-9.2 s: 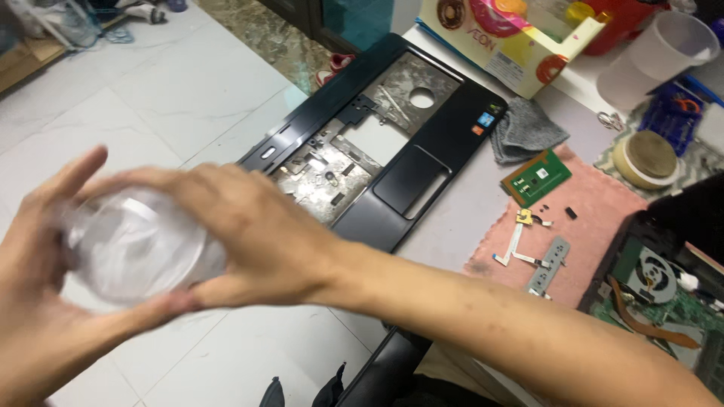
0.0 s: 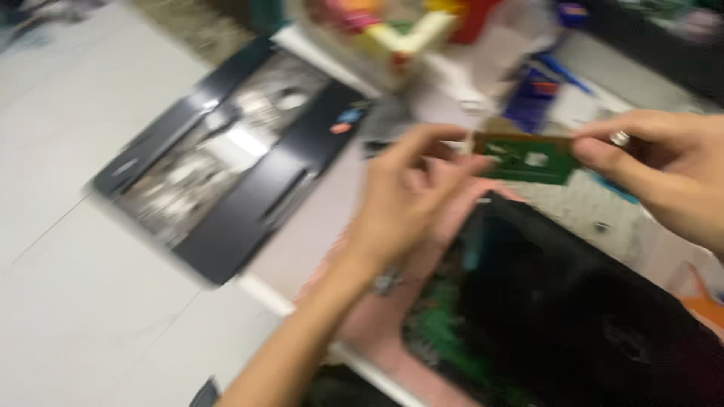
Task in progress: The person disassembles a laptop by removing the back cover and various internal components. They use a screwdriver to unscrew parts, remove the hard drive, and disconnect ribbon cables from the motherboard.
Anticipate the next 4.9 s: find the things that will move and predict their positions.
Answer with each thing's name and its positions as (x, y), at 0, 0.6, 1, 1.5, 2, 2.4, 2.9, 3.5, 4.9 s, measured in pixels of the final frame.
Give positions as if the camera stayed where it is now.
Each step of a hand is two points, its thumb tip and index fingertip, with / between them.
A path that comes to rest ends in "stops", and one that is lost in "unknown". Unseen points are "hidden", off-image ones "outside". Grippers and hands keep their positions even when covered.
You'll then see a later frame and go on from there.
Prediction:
green touchpad circuit board: hidden (581, 179) (561, 186) (556, 166) (513, 145) stops
roll of masking tape with brown top: hidden (528, 139) (523, 137) (496, 97) (509, 104) (723, 181) outside hidden (709, 206)
thin silver precision screwdriver: hidden (604, 142) (592, 149) (588, 127) (567, 100) (718, 191) outside (611, 217) (412, 189)
thin silver precision screwdriver: hidden hidden (443, 116) (499, 131) (567, 149) (634, 167) hidden hidden hidden
left hand: (481, 169)/(474, 147) (521, 185)/(527, 117) (522, 179)/(523, 101) (490, 143)/(486, 68) (489, 155)/(487, 79) (633, 240)/(693, 149) (528, 162)/(531, 153) (385, 223)/(382, 225) (381, 243)/(372, 243)

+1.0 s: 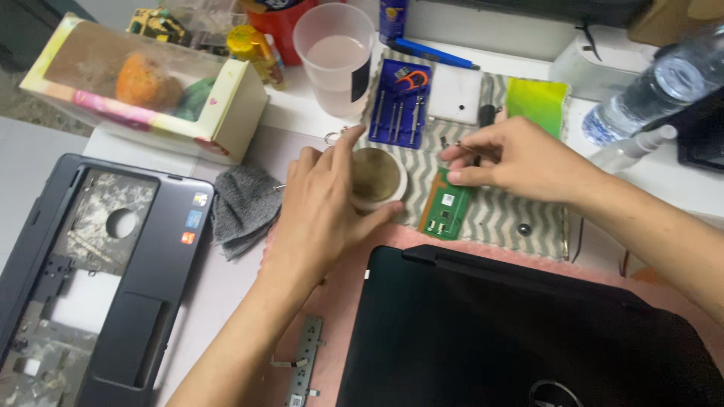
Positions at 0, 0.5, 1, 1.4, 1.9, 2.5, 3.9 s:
green touchpad circuit board: (446, 207) (429, 190) (377, 180) stops
roll of masking tape with brown top: (376, 177) (302, 169) (300, 195) (566, 234) (644, 236) hidden (561, 268)
small yellow board with white ribbon cable: hidden (271, 315) (271, 315) (271, 315) (271, 315) (271, 315) (253, 330)
thin silver precision screwdriver: (466, 148) (450, 130) (408, 114) (592, 195) (660, 220) (499, 242) (269, 295)
thin silver precision screwdriver: (279, 187) (336, 192) (409, 199) (483, 206) hidden hidden hidden
left hand: (402, 214)/(363, 131) (336, 206)/(286, 128) (332, 232)/(282, 152) (517, 286)/(538, 168) (375, 227)/(379, 208) (250, 353)/(250, 353) (263, 364)/(257, 364)
right hand: (449, 186)/(440, 174) (438, 160)/(427, 154) (384, 139)/(384, 131) (558, 216)/(521, 188) (634, 232)/(620, 217) (484, 261)/(478, 250) (243, 352)/(249, 325)

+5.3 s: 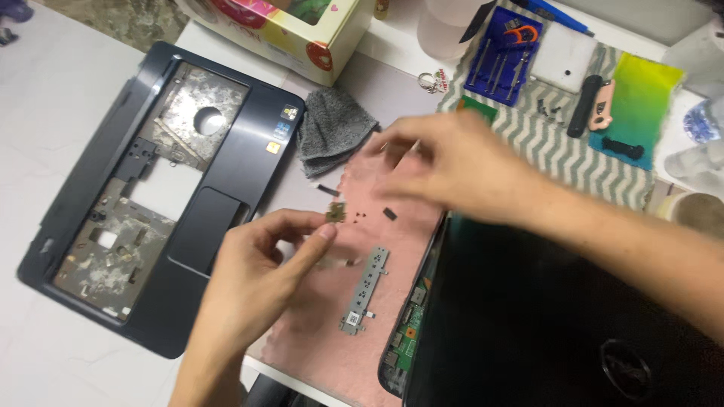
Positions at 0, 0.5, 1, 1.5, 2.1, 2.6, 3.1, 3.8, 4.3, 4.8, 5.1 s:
green touchpad circuit board: (477, 110) (465, 134) (487, 133) (494, 138) stops
small yellow board with white ribbon cable: (336, 213) (325, 216) (330, 220) (314, 215) (307, 209) (432, 89) (426, 102) stops
gray metal touchpad button bracket: (364, 291) (364, 291) (364, 291) (364, 291) (373, 256) (462, 133) (455, 138) (478, 129) stops
thin silver precision screwdriver: hidden hidden hidden hidden hidden (510, 63) hidden hidden (558, 161) (552, 158) (529, 159)
left hand: (333, 237)/(336, 237) (324, 240)/(327, 241) (329, 245)/(331, 247) (316, 240)/(318, 239) (308, 237)/(306, 230) (431, 112)/(423, 108) (413, 115)/(405, 98) (361, 228)/(359, 216) (355, 229)/(362, 228) (344, 231)/(358, 231) (351, 235)/(357, 228)
right hand: (380, 198)/(371, 155) (454, 183)/(469, 122) (471, 182)/(484, 125) (420, 214)/(411, 200) (398, 238)/(391, 237) (472, 109)/(474, 94) (447, 121)/(449, 107) (415, 205)/(410, 203) (534, 182)/(534, 172) (529, 181)/(532, 174) (551, 112)/(554, 117)

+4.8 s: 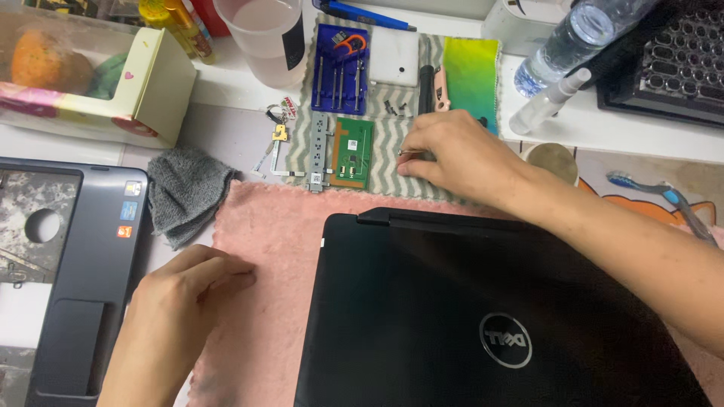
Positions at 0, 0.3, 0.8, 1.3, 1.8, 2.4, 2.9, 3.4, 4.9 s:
black Dell laptop: (486, 322) (486, 322) (486, 322) (486, 322) (486, 322) (486, 322) (486, 322) (486, 322) (479, 369)
thin silver precision screwdriver: (412, 153) (390, 160) (350, 175) (304, 191) (341, 142) (384, 85) (388, 88) (401, 92) hidden
left hand: (235, 289)/(250, 284) (244, 290)/(251, 280) (242, 284)/(251, 277) (196, 292)/(201, 288) (162, 314)/(168, 301) (331, 156)/(333, 148) (360, 105)/(366, 98) (373, 111)/(382, 115) (290, 309)/(322, 294)
right hand: (399, 180)/(401, 171) (397, 111)/(401, 114) (388, 74)/(397, 67) (294, 213)/(288, 200) (248, 276)/(247, 273) (389, 126)/(385, 124) (388, 116)/(391, 115) (387, 116)/(386, 110) outside/(633, 389)

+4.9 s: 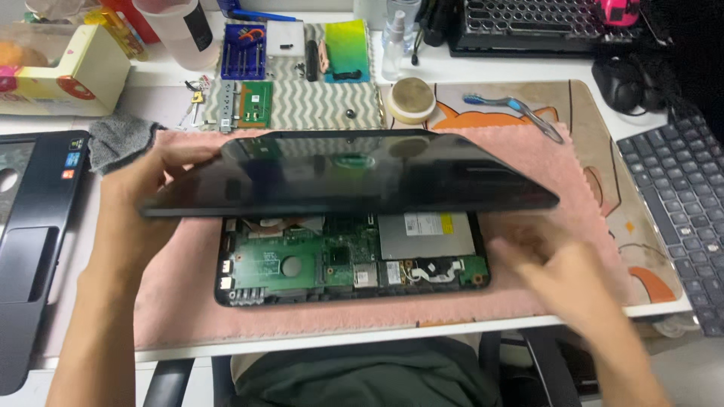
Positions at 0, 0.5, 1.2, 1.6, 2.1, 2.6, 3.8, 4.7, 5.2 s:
black Dell laptop: (351, 220) (352, 206) (350, 207) (350, 189) stops
thin silver precision screwdriver: hidden hidden (514, 205) (483, 174) (488, 147) (483, 131) (456, 136) (452, 154) (461, 147)
left hand: (188, 186)/(209, 166) (188, 79)/(173, 112) (206, 133)/(174, 129) (217, 136)/(198, 134) (161, 130)/(176, 126) (207, 182)/(202, 148) (420, 245)/(426, 215) (379, 226)/(413, 210) (340, 205)/(336, 204)
right hand: (501, 250)/(504, 242) (481, 275)/(487, 257) (524, 192)/(501, 194) (497, 162)/(487, 164) (494, 141)/(498, 135) (484, 124)/(487, 119) (449, 137)/(457, 135) (451, 144)/(461, 137) (461, 136)/(471, 132)

